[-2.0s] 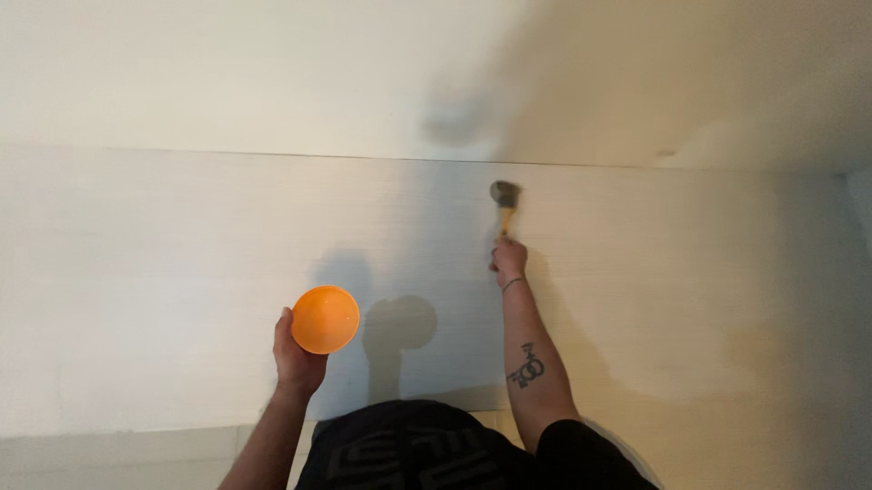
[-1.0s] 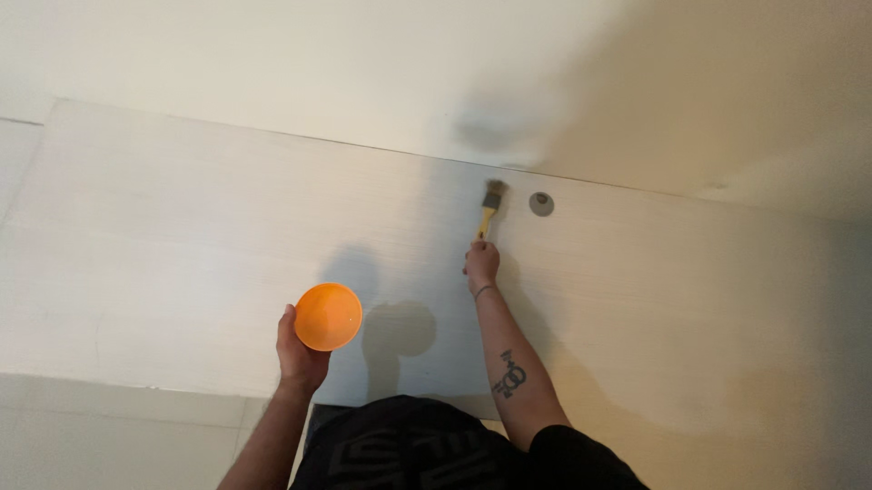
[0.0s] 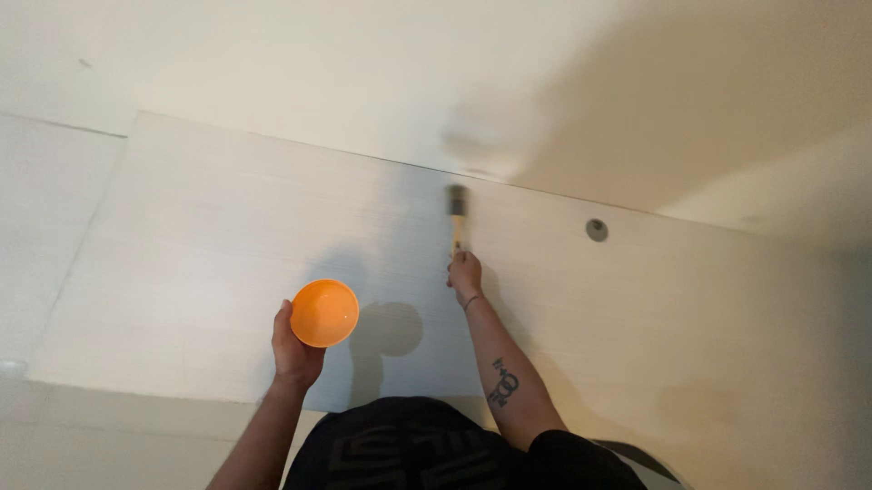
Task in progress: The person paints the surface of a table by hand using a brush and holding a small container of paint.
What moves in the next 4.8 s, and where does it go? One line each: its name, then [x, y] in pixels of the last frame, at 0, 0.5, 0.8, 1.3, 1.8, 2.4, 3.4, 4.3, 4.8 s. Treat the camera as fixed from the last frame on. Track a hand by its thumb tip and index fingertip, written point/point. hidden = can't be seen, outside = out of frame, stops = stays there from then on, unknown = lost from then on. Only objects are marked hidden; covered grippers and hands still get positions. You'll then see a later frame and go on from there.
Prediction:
small orange bowl: [324, 313] [305, 318] [275, 319] [249, 337] [257, 330] [289, 327] [291, 335] [364, 345] [396, 356]
wooden-handled paintbrush: [458, 218] [432, 228] [392, 257] [355, 289] [470, 241] [582, 322] [422, 278] [490, 324] [530, 362]
left hand: [283, 304]/[314, 292] [263, 314]/[294, 299] [229, 321]/[262, 299] [200, 345]/[231, 320] [211, 333]/[243, 313] [245, 322]/[281, 308] [249, 330]/[282, 315] [331, 330]/[362, 326] [367, 336]/[396, 336]
right hand: [456, 253]/[448, 262] [436, 254]/[428, 272] [430, 273]/[428, 282] [394, 302]/[396, 312] [473, 268]/[465, 275] [559, 332]/[549, 335] [421, 316]/[416, 324] [502, 363]/[497, 377] [532, 398]/[524, 417]

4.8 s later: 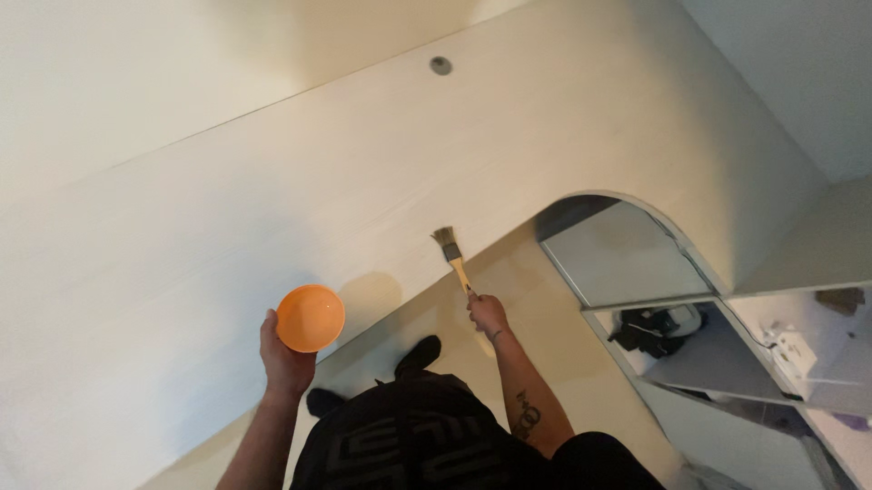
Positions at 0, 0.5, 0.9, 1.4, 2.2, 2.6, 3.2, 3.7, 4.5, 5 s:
small orange bowl: [311, 318] [389, 299] [471, 294] [530, 284] [570, 262] [578, 267] [554, 268] [516, 265] [380, 252] [324, 258]
wooden-handled paintbrush: [455, 260] [492, 263] [536, 259] [565, 255] [622, 237] [675, 243] [725, 252] [734, 240] [553, 152] [419, 141]
left hand: [269, 313]/[302, 299] [353, 288]/[383, 280] [444, 274]/[471, 273] [506, 262]/[530, 261] [547, 238]/[569, 239] [555, 245]/[577, 247] [547, 261]/[545, 259] [485, 251]/[512, 247] [343, 247]/[370, 235] [281, 260]/[307, 246]
right hand: [469, 291]/[468, 310] [509, 294]/[509, 315] [555, 289]/[556, 306] [590, 282]/[590, 297] [637, 267]/[631, 285] [679, 272]/[669, 292] [719, 274]/[704, 290] [713, 258]/[702, 265] [548, 171]/[543, 181] [439, 168]/[436, 178]

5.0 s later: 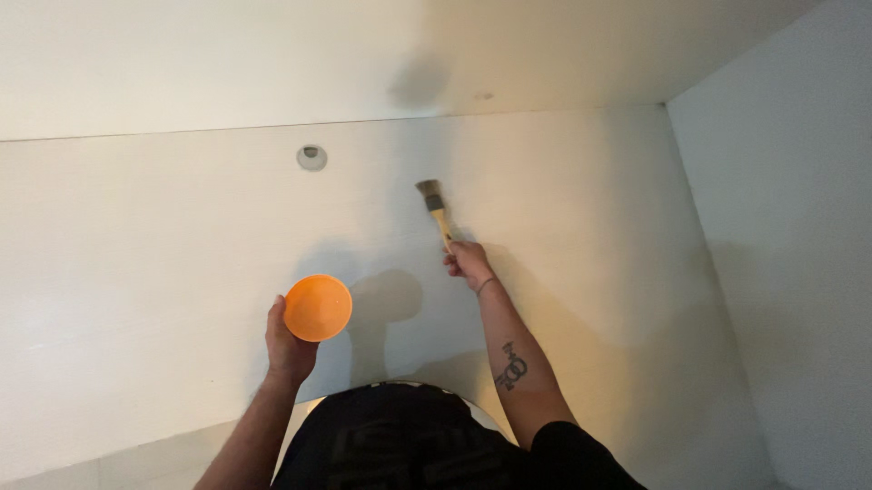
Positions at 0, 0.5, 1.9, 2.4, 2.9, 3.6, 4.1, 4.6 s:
small orange bowl: [317, 308] [317, 291] [322, 275] [307, 279] [300, 274] [296, 271] [293, 271] [297, 278]
wooden-handled paintbrush: [439, 212] [487, 165] [446, 162] [494, 151] [412, 170] [435, 164] [385, 181] [421, 179]
left hand: [275, 300]/[304, 291] [275, 285]/[307, 277] [280, 266]/[315, 256] [263, 271]/[296, 258] [255, 269]/[290, 254] [249, 267]/[283, 251] [247, 267]/[281, 253] [253, 275]/[288, 262]
right hand: [451, 242]/[446, 250] [491, 191]/[484, 199] [450, 200]/[448, 188] [490, 180]/[494, 169] [432, 208]/[427, 198] [441, 196]/[438, 188] [406, 210]/[398, 203] [424, 214]/[421, 205]

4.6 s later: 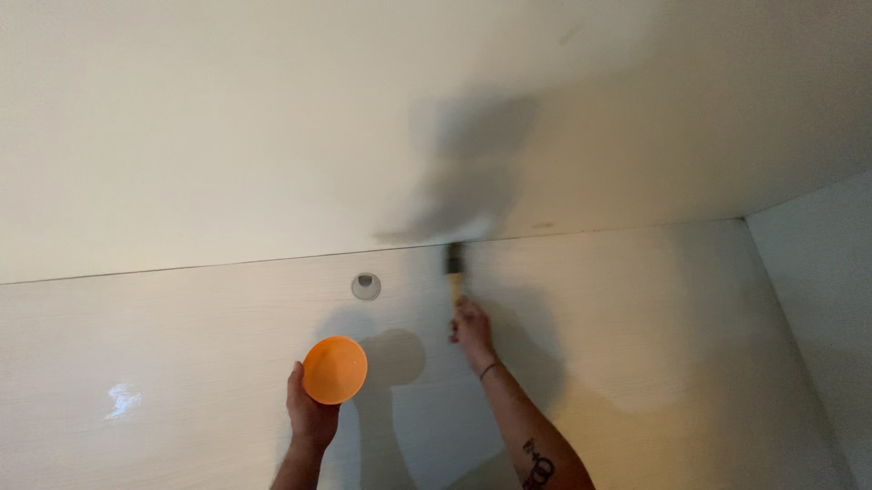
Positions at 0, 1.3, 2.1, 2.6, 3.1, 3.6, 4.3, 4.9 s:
small orange bowl: [334, 370] [340, 377] [336, 390] [337, 382] [296, 383] [293, 383] [275, 401] [239, 431]
wooden-handled paintbrush: [456, 275] [509, 317] [549, 335] [392, 365] [508, 329] [400, 334] [386, 291] [394, 262]
left hand: [295, 366]/[327, 353] [303, 368]/[336, 360] [302, 384]/[332, 375] [299, 374]/[332, 362] [253, 378]/[288, 361] [250, 380]/[285, 366] [228, 417]/[256, 390] [191, 462]/[216, 423]
right hand: [458, 309]/[455, 299] [501, 337]/[490, 349] [537, 349]/[527, 365] [415, 388]/[412, 397] [499, 350]/[490, 362] [413, 364]/[407, 376] [396, 317]/[396, 330] [392, 289]/[388, 297]

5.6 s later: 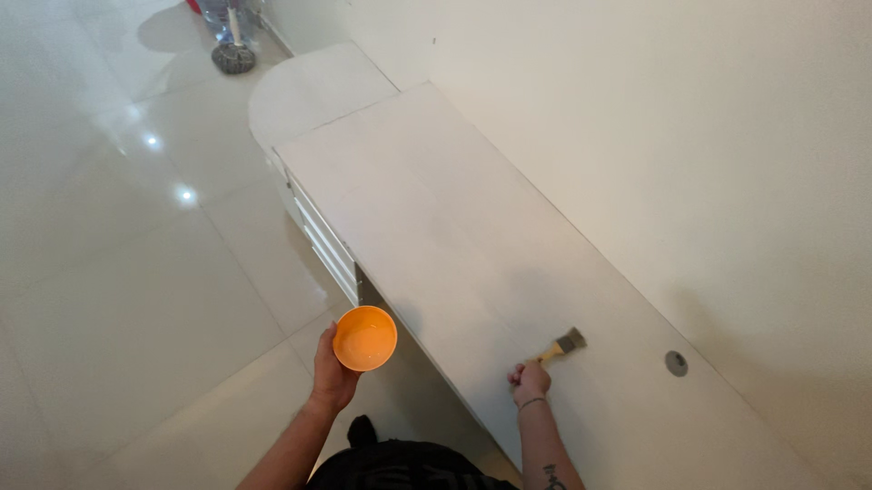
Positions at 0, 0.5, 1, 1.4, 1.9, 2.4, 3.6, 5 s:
small orange bowl: [364, 338] [371, 348] [380, 347] [376, 334] [372, 330] [363, 329] [364, 335] [356, 354]
wooden-handled paintbrush: [556, 350] [568, 346] [521, 312] [584, 336] [457, 293] [488, 299] [525, 330] [581, 396]
left hand: [330, 326]/[359, 319] [334, 339]/[363, 331] [345, 337]/[372, 327] [340, 324]/[368, 315] [336, 321]/[361, 311] [329, 319]/[355, 312] [331, 317]/[362, 315] [327, 330]/[360, 331]
right hand: [531, 356]/[522, 359] [546, 358]/[537, 359] [505, 328]/[498, 331] [555, 336]/[548, 337] [467, 325]/[459, 331] [482, 328]/[472, 334] [507, 353]/[499, 358] [555, 406]/[544, 408]

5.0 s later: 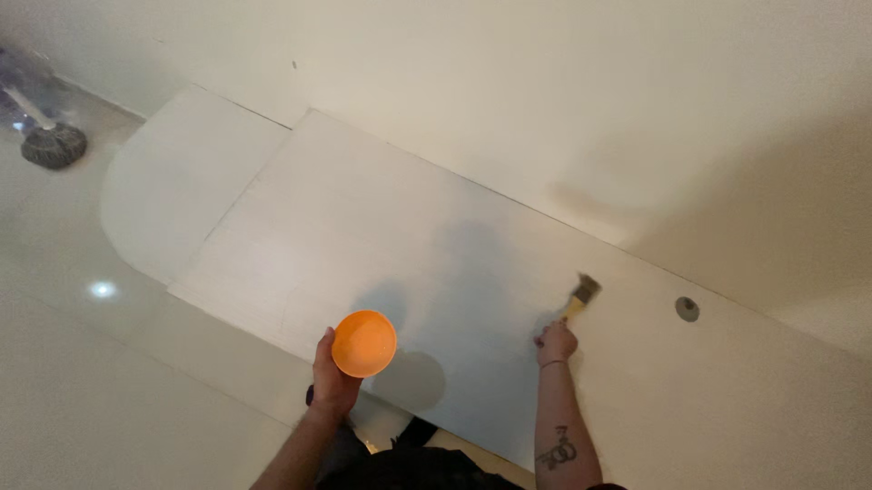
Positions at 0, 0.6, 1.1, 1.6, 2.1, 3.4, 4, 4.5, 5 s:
small orange bowl: [364, 343] [386, 354] [421, 356] [430, 352] [420, 350] [403, 339] [412, 352] [428, 363] [429, 365]
wooden-handled paintbrush: [576, 301] [468, 292] [585, 352] [572, 343] [563, 334] [550, 316] [570, 338] [580, 348] [581, 347]
left hand: [328, 331]/[359, 321] [352, 339]/[382, 331] [391, 334]/[420, 334] [402, 331]/[429, 330] [390, 331]/[420, 327] [373, 321]/[405, 316] [381, 334]/[412, 329] [398, 344]/[429, 340] [399, 346]/[430, 342]
right hand: [558, 318]/[549, 323] [478, 325]/[468, 331] [562, 366]/[558, 371] [566, 366]/[554, 374] [547, 355]/[539, 360] [546, 347]/[534, 352] [561, 365]/[549, 364] [570, 376]/[556, 375] [572, 376]/[558, 376]

